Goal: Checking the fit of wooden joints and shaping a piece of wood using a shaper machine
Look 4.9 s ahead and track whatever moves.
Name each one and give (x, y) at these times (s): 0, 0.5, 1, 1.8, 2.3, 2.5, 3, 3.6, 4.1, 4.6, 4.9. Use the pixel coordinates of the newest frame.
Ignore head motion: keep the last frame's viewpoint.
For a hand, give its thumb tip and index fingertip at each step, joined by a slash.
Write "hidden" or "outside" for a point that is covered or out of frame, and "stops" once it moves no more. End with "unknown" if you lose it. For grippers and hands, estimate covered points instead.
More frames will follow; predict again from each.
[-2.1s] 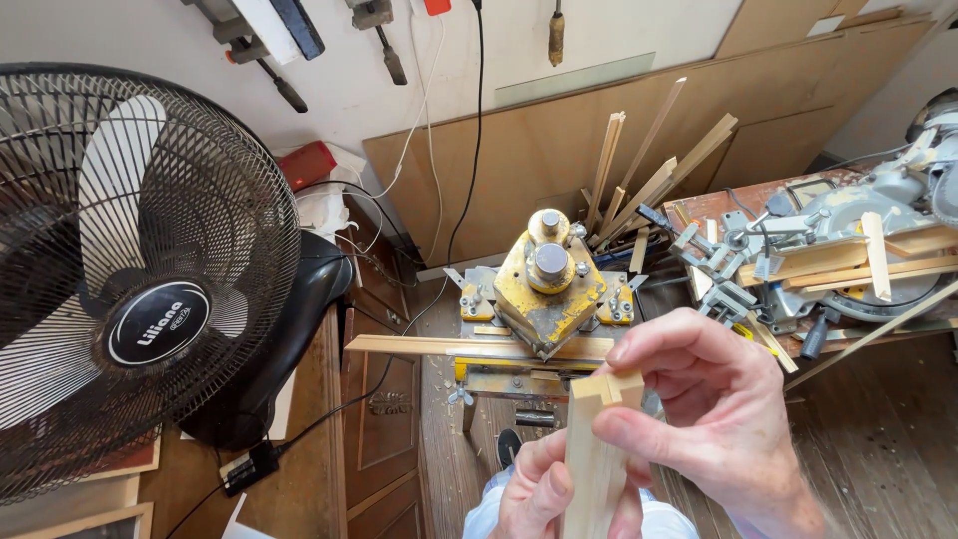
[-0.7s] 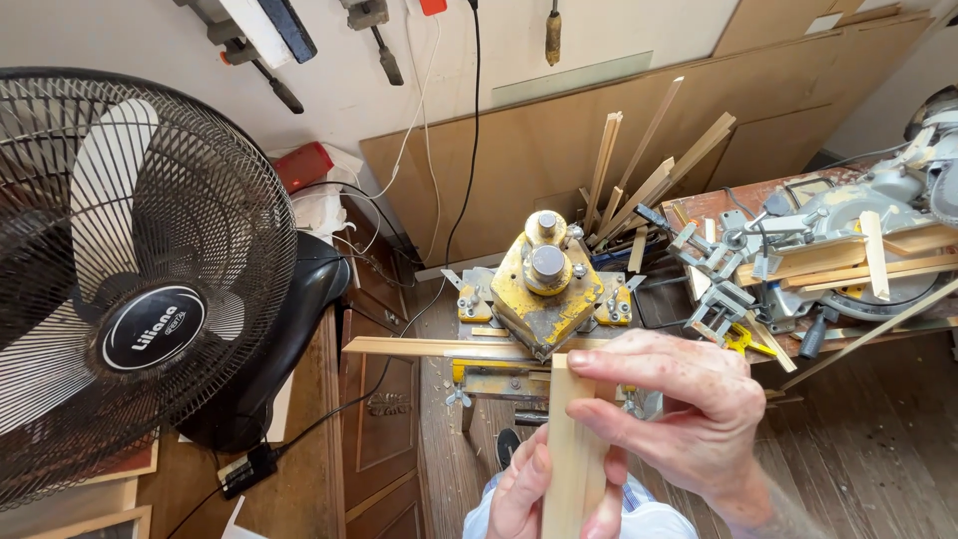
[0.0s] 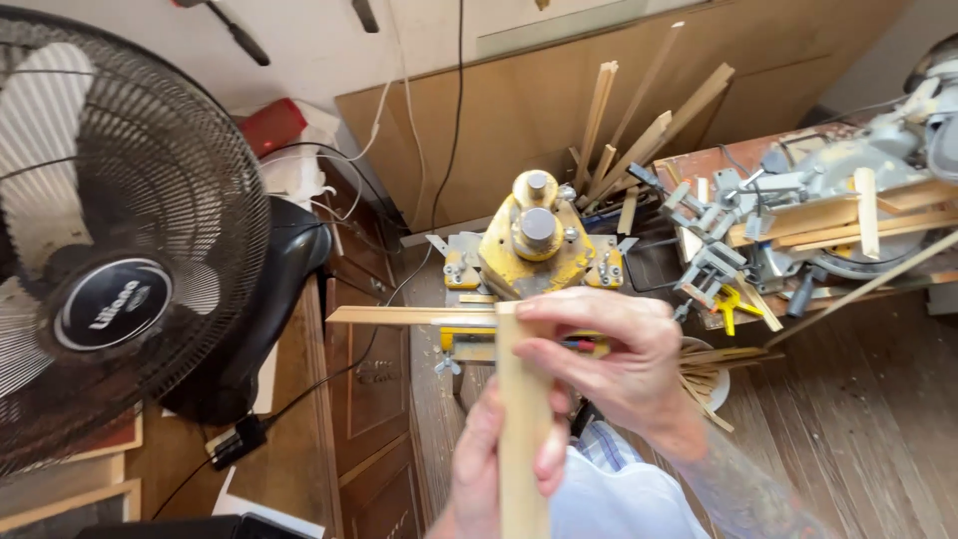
long grooved wooden moulding piece: (524, 427) (428, 436) (389, 460) (372, 467) (467, 447) (488, 449) (506, 457) (501, 460) (494, 465) (501, 464) (502, 462)
small wooden offcut: (477, 298) (477, 298) (438, 298) (380, 297) (462, 336) (491, 337) (506, 347) (500, 352) (493, 360) (475, 350) (468, 343)
left hand: (494, 395)/(540, 390) (398, 409)/(432, 379) (359, 429)/(399, 405) (345, 437)/(402, 447) (448, 408)/(498, 415) (472, 416)/(520, 430) (487, 433)/(539, 427) (482, 433)/(537, 416) (476, 437)/(533, 423) (478, 426)/(525, 396) (481, 423)/(517, 396)
right hand: (522, 345)/(522, 316) (538, 365)/(538, 355) (479, 320)/(464, 313) (411, 304)/(404, 292) (508, 354)/(497, 335) (529, 361)/(527, 340) (542, 374)/(538, 358) (537, 381)/(533, 361) (532, 385)/(526, 366) (521, 370)/(506, 350) (516, 360)/(501, 345)

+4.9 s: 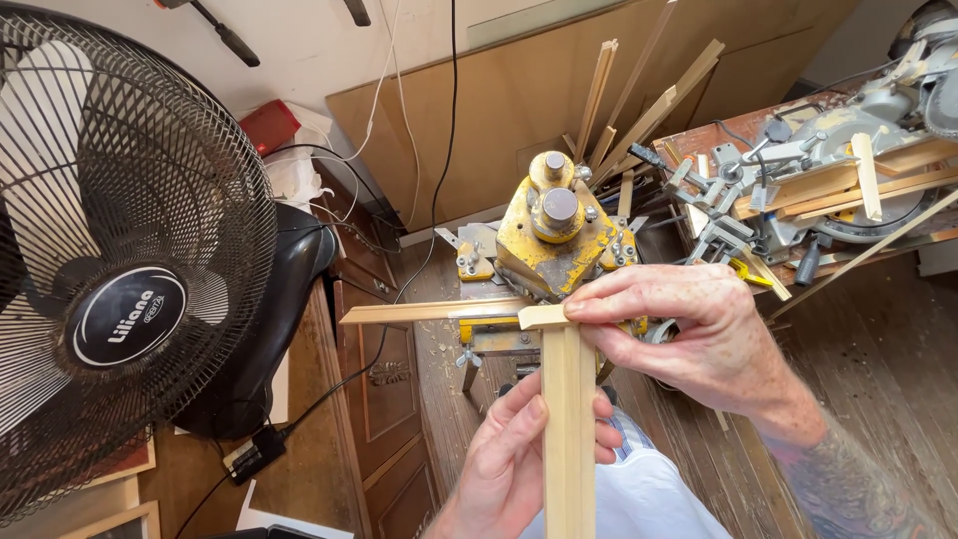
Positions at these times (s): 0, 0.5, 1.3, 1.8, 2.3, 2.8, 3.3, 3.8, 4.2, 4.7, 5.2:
long grooved wooden moulding piece: (569, 443) (569, 439) (523, 390) (472, 303) (454, 293) (449, 294) (408, 296) (400, 311) (408, 321) (409, 332) (398, 332)
small wooden offcut: (551, 316) (547, 313) (568, 263) (555, 258) stops
left hand: (543, 406)/(575, 376) (543, 406)/(573, 370) (496, 353)/(517, 320) (426, 274)/(441, 250) (414, 290)/(419, 253) (409, 292)/(412, 259) (372, 314)/(363, 282) (361, 330)/(349, 284) (402, 339)/(409, 270) (500, 388)/(481, 322) (468, 361)/(450, 320)
right hand: (588, 334)/(573, 319) (585, 332)/(567, 315) (569, 276)/(562, 262) (563, 353)/(556, 341) (531, 396)/(537, 362) (535, 395)/(542, 368) (505, 402)/(529, 366) (513, 395)/(536, 367) (521, 393)/(544, 362) (525, 398)/(543, 356) (601, 341)/(598, 326)

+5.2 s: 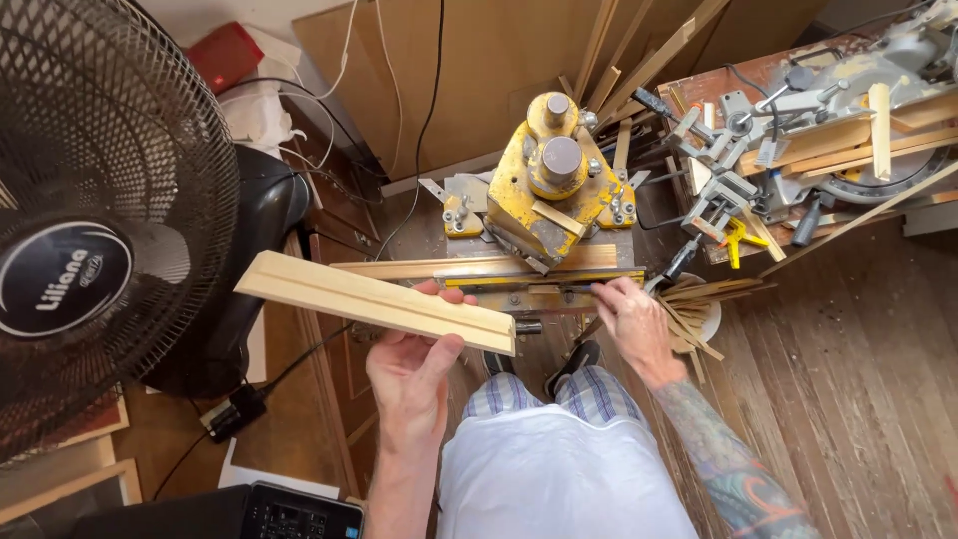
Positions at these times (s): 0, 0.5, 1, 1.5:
long grooved wooden moulding piece: (377, 302) (402, 309) (374, 327) (365, 335)
red-handled utility knife: (584, 287) (580, 289) (583, 407) (537, 421)
left hand: (458, 336)/(437, 288) (463, 337)/(446, 294) (460, 360)/(439, 302) (470, 375)/(437, 306)
right hand: (596, 304)/(594, 289) (588, 294)/(590, 294) (602, 394)/(624, 385) (593, 397)/(614, 396)

